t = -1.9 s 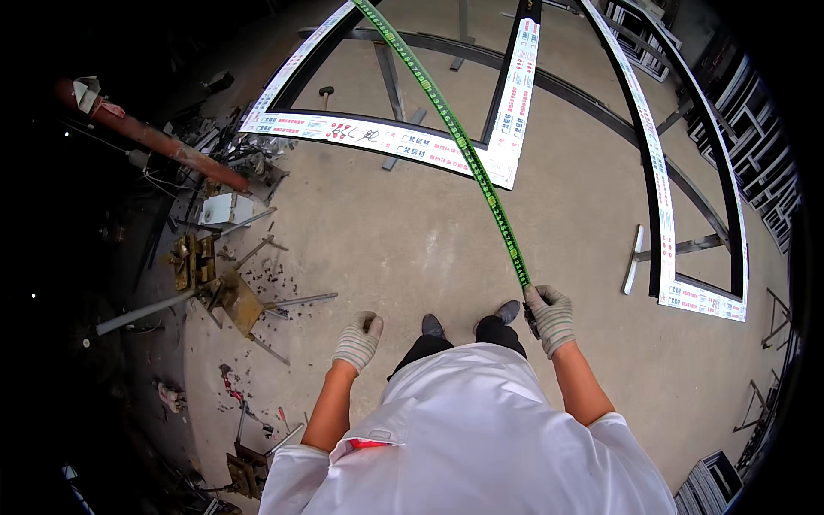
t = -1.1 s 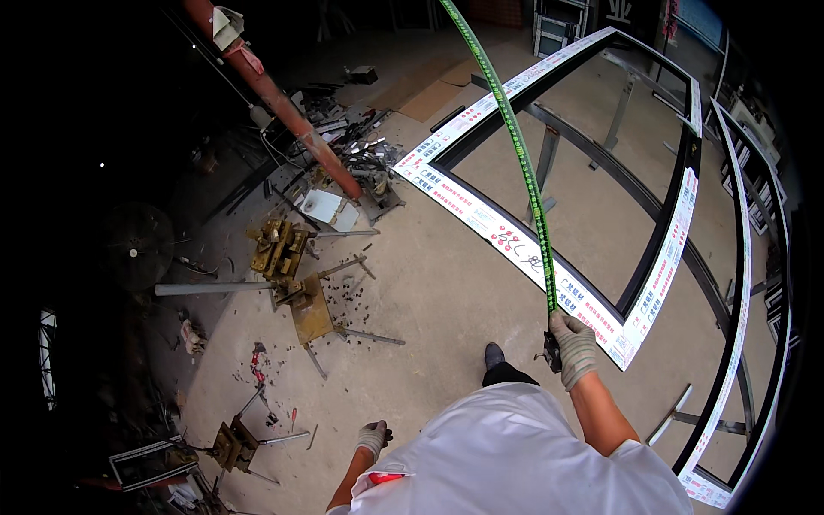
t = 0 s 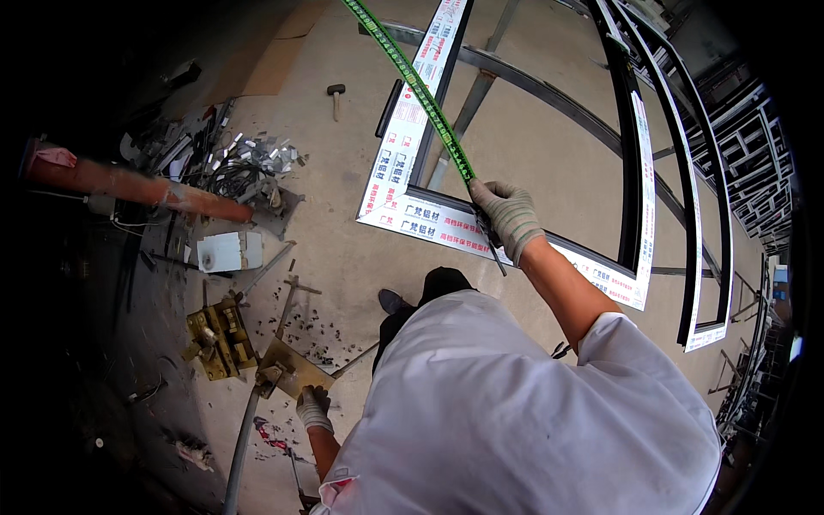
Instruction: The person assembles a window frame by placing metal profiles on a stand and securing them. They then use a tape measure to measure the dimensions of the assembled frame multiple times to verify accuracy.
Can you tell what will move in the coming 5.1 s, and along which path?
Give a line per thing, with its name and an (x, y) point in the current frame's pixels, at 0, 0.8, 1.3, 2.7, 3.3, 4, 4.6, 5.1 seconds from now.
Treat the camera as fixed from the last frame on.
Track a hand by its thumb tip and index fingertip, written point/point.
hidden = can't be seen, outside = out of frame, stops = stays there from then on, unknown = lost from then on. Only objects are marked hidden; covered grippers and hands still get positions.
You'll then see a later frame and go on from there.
green tape measure with black case: (415, 84) (354, 35) (315, 18) (264, 2) (240, 1) (198, 13) (192, 20) (188, 31)
left hand: (306, 385)/(312, 384) (251, 311)/(257, 318) (204, 226)/(208, 230) (237, 74)/(239, 81) (235, 4)/(240, 8) outside (170, 31)/(174, 30) (174, 43)/(177, 42)
right hand: (471, 182)/(473, 200) (402, 99)/(407, 116) (361, 90)/(367, 108) (313, 19)/(321, 27) outside outside outside outside

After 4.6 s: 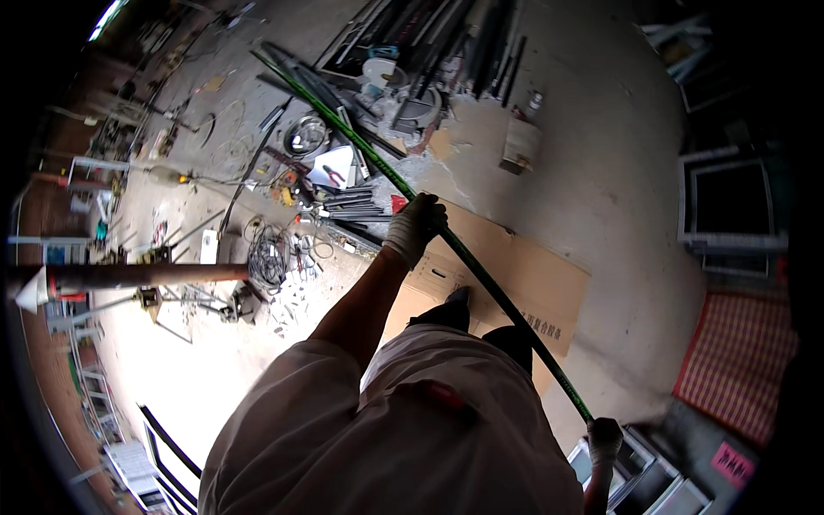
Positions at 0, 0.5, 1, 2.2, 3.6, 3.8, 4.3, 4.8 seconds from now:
green tape measure with black case: (457, 247) (484, 210) (515, 195) (428, 125) (438, 138) (439, 147) (445, 164) (448, 170)
left hand: (423, 195)/(435, 201) (449, 181)/(461, 185) (474, 189)/(484, 191) (383, 198)/(393, 200) (519, 62)/(523, 72) (526, 59)/(532, 64) (450, 121)/(448, 123) (431, 166)/(430, 170)
right hand: (588, 423)/(593, 431) (692, 348)/(698, 346) (755, 215)/(759, 213) (473, 52)/(476, 50) (459, 84)/(464, 81) (460, 87)/(463, 84) (462, 101)/(462, 99) (463, 124)/(463, 123)

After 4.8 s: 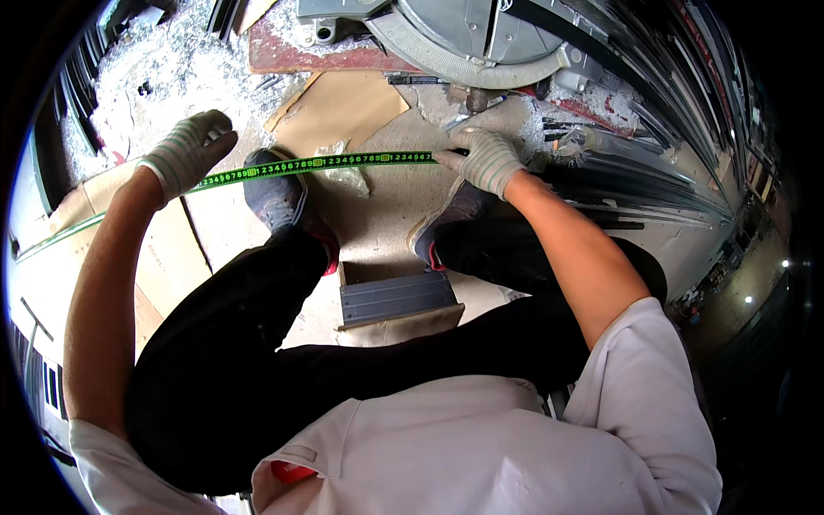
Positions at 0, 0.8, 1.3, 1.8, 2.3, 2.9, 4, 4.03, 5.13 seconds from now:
green tape measure with black case: (264, 170) (224, 140) (218, 150) (224, 157) (231, 149) (242, 146) (237, 177) stops
long black metal profile: (618, 62) (618, 62) (618, 62) (618, 62) (618, 62) (618, 62) (600, 56) (600, 56) (580, 98)
left hand: (232, 138)/(228, 133) (156, 144)/(161, 137) (58, 316)/(63, 275) (177, 290)/(174, 264) (182, 290)/(179, 258) (208, 298)/(204, 266) (170, 274)/(178, 262) (171, 281)/(177, 261) (295, 65)/(336, 68)
right hand: (438, 158)/(446, 148) (417, 168)/(432, 157) (418, 162)/(432, 150) (410, 155)/(418, 144) (411, 149)/(419, 135) (432, 144)/(438, 132) (609, 48)/(592, 50) (610, 49)/(593, 51) (602, 87)/(578, 86)

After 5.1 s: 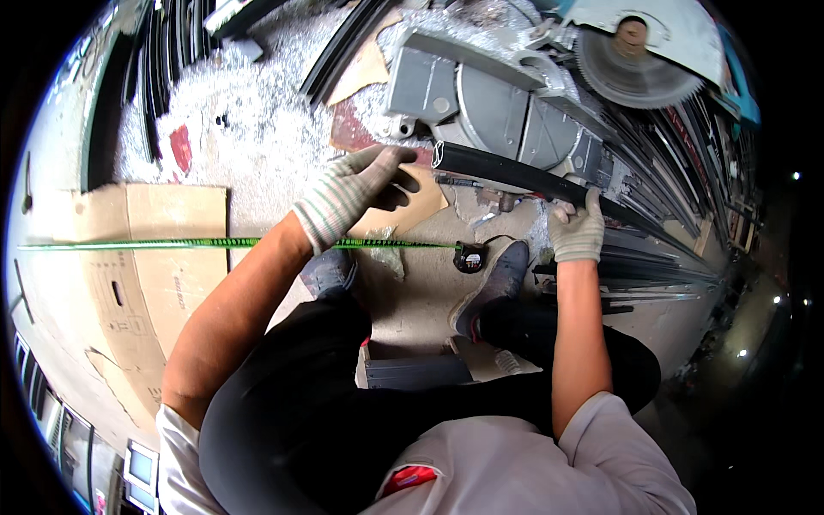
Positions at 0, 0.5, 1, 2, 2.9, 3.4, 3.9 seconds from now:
long black metal profile: (579, 196) (549, 210) (548, 212) (555, 200) (639, 228) (615, 190) (591, 166)
left hand: (395, 150)/(414, 160) (394, 169)/(418, 187) (401, 173)/(418, 188) (405, 191)/(419, 190) (323, 168)/(348, 152) unknown
right hand: (597, 185)/(579, 186) (581, 201)/(564, 208) (584, 203)/(568, 210) (578, 194)/(560, 193) (603, 206)/(580, 196) (638, 194)/(615, 184) (620, 188)/(597, 172)

